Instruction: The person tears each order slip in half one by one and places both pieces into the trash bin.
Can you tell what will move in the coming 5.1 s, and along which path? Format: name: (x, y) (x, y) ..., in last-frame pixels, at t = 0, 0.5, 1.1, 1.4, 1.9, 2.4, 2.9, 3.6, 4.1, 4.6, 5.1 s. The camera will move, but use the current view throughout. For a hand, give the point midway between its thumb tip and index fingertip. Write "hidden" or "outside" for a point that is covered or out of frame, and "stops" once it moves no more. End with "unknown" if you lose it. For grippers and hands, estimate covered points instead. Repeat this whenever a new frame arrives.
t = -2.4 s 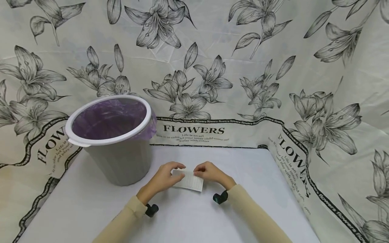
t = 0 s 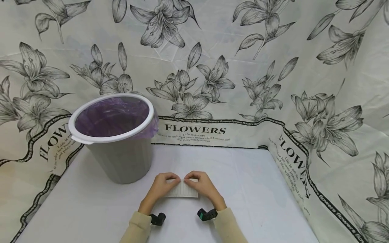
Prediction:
white paper order slip half: (191, 190) (191, 189) (192, 190) (190, 189) (191, 188) (191, 188) (192, 187) (193, 185) stops
white paper order slip half: (175, 190) (175, 189) (175, 189) (174, 189) (174, 188) (177, 182) (176, 180) (174, 180) (173, 180) (169, 185) (168, 183)
left hand: (186, 179) (188, 178) (188, 179) (187, 177) (186, 177) (184, 176) (182, 175) (180, 174) (178, 174) (176, 174) (175, 172)
right hand: (190, 179) (192, 178) (191, 179) (191, 179) (194, 178) (197, 178) (198, 177) (201, 176) (203, 175) stops

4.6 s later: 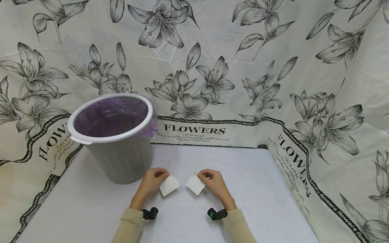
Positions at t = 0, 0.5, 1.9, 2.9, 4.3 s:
white paper order slip half: (196, 184) (195, 182) (187, 159) (177, 140) (146, 105)
white paper order slip half: (169, 184) (168, 182) (161, 161) (149, 141) (86, 118)
left hand: (175, 173) (174, 171) (171, 151) (160, 131) (91, 106)
right hand: (204, 174) (203, 172) (194, 148) (183, 130) (150, 95)

